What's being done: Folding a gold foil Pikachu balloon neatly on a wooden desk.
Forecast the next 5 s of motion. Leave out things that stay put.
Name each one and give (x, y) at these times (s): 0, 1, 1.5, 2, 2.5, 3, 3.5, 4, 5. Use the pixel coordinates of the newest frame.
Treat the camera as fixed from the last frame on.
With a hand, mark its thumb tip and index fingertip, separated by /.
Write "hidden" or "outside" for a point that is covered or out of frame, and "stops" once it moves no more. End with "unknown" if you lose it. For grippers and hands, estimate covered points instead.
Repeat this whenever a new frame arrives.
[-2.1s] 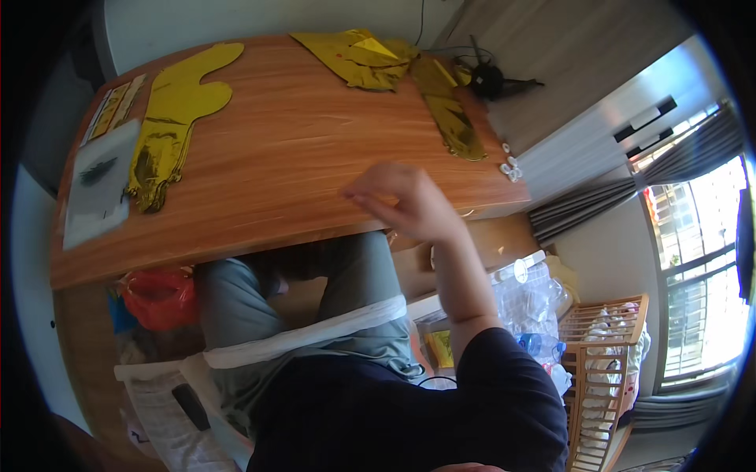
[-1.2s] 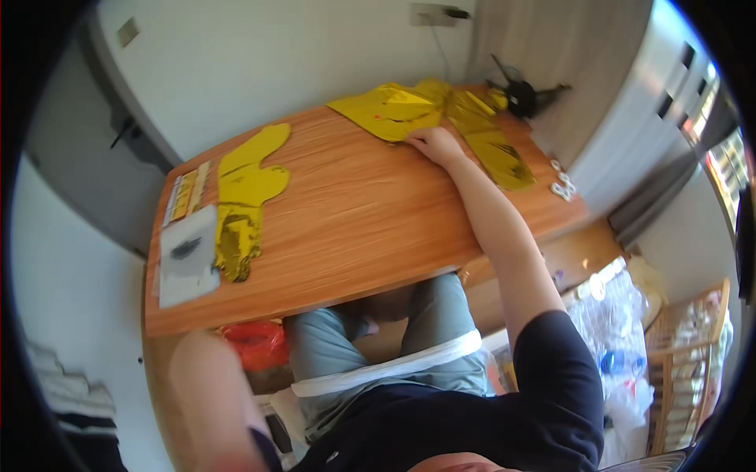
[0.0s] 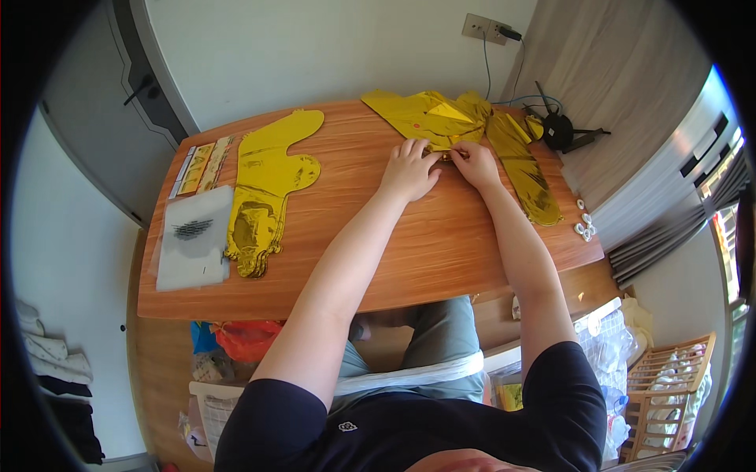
gold foil letter A balloon: (432, 118) (430, 115) (430, 116) (430, 94) (443, 76) (485, 43) (523, 80) (540, 257) (368, 228)
left hand: (440, 171)/(440, 152) (436, 170)/(434, 149) (436, 168)/(428, 140) (439, 169)/(427, 146) (437, 169)/(426, 145) (437, 169)/(426, 142) (438, 170)/(430, 139) (481, 285)/(508, 265) (319, 211)/(301, 171)
right hand: (452, 152)/(453, 146) (456, 119)/(457, 117) (465, 100)/(465, 98) (479, 72)/(481, 71) (501, 39)/(503, 38) (515, 28)/(529, 11) (579, 94)/(579, 89) (568, 368)/(565, 359) (388, 199)/(393, 181)

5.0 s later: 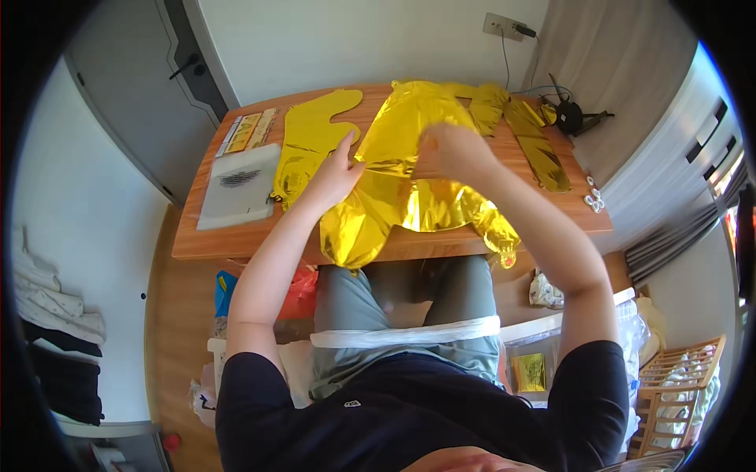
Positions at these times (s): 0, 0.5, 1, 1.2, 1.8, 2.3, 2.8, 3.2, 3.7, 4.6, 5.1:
gold foil letter A balloon: (408, 171) (401, 171) (387, 156) stops
left hand: (365, 160)/(351, 128) (371, 197)/(360, 163) (295, 213)/(262, 190) (307, 212)/(273, 188) (288, 203)/(259, 186) (273, 204)/(258, 193) (279, 196)/(267, 179) (275, 204)/(262, 187) (310, 203)/(300, 186) (322, 177)/(303, 146) (318, 196)/(305, 177)
right hand: (424, 153)/(429, 141) (441, 180)/(448, 157) (379, 175)/(378, 164) (316, 197)/(313, 185) (302, 200)/(305, 187) (300, 191)/(304, 188) (299, 188)/(302, 188) (300, 178)/(305, 181) (311, 151)/(312, 158) (312, 152)/(316, 158) (301, 149)/(316, 152)

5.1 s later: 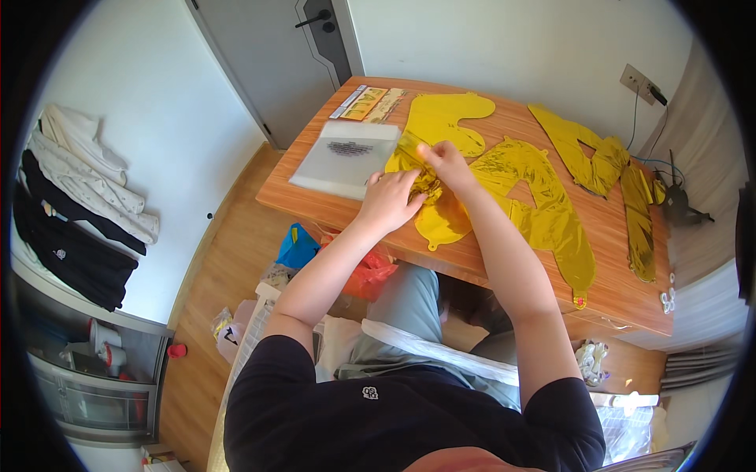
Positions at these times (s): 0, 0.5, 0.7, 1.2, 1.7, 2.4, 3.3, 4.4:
gold foil letter F balloon: (433, 133) (435, 133) (436, 133) (496, 100) (571, 145) (541, 202) (532, 197) (538, 188)
left hand: (423, 196)/(415, 173) (429, 193)/(414, 157) (429, 195)/(416, 164) (440, 195)/(428, 169) (431, 191)/(418, 162) (454, 240)/(462, 199) unknown
right hand: (420, 144)/(432, 151) (413, 177)/(422, 155) (427, 164)/(431, 150) (545, 98)/(546, 97) (576, 188)/(569, 172) (536, 295)/(533, 271) (534, 283)/(534, 263) (634, 267)/(640, 257)

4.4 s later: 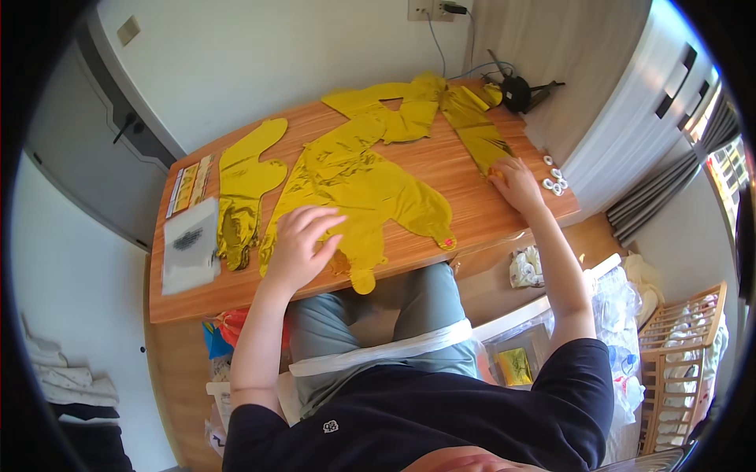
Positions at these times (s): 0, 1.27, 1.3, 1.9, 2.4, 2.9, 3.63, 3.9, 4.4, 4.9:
gold foil letter L balloon: (475, 127) (478, 126) (479, 126) (484, 125) (479, 123) (477, 122) (525, 20) (557, 22) (490, 267) (398, 256)
left hand: (335, 236)/(339, 218) (485, 164)/(477, 160) (485, 163)/(476, 160) (486, 155)/(473, 161) (476, 155)/(469, 155) (477, 163)/(471, 136) (483, 161)/(475, 154) (485, 145)/(473, 135) (471, 201)/(491, 202) (388, 238)/(408, 222)
right hand: (495, 176)/(495, 164) (497, 164)/(501, 162) (496, 164)/(500, 163) (502, 166)/(506, 148) (493, 163)/(500, 146) (498, 151)/(495, 148) (579, 4)/outside (611, 13)/(605, 6) (555, 360)/(518, 327) (452, 181)/(435, 171)

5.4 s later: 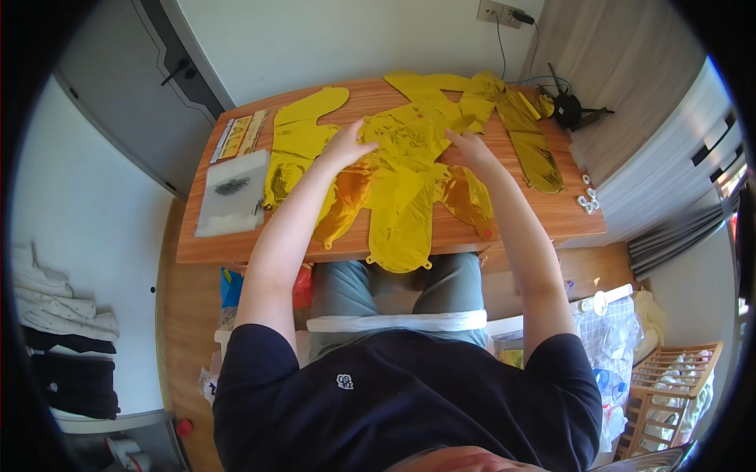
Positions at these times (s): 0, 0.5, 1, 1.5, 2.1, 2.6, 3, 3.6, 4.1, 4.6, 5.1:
gold foil letter L balloon: (405, 183) (419, 182) stops
left hand: (376, 142)/(363, 125) (414, 192)/(415, 161) (411, 169)/(408, 141) (404, 160)/(401, 135) (397, 163)/(392, 144) (391, 143)/(391, 132) (409, 167)/(402, 140) (385, 190)/(375, 147) (410, 160)/(398, 126) (414, 170)/(408, 141) unknown
right hand: (447, 131)/(457, 131) (454, 182)/(455, 175) (455, 189)/(453, 180) (456, 189)/(453, 180) unknown

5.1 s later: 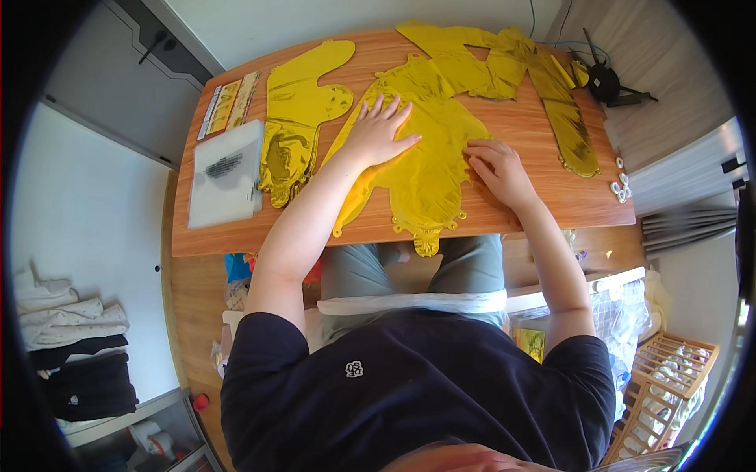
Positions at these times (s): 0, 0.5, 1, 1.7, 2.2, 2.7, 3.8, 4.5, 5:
gold foil letter F balloon: hidden hidden hidden (434, 115) (433, 112) (425, 113) (413, 126) (418, 128) (419, 128)
gold foil letter L balloon: (430, 156) (430, 156) (430, 156) (430, 156) (426, 154) (417, 152) (407, 150) (414, 152) (414, 153)
right hand: (474, 161)/(470, 151) (481, 156)/(475, 146) (483, 153)/(476, 144) (471, 62)/(490, 56) (468, 65)/(491, 42) (449, 46)/(458, 38) (439, 69)/(429, 64) (426, 73)/(426, 69) (423, 77)/(425, 68)

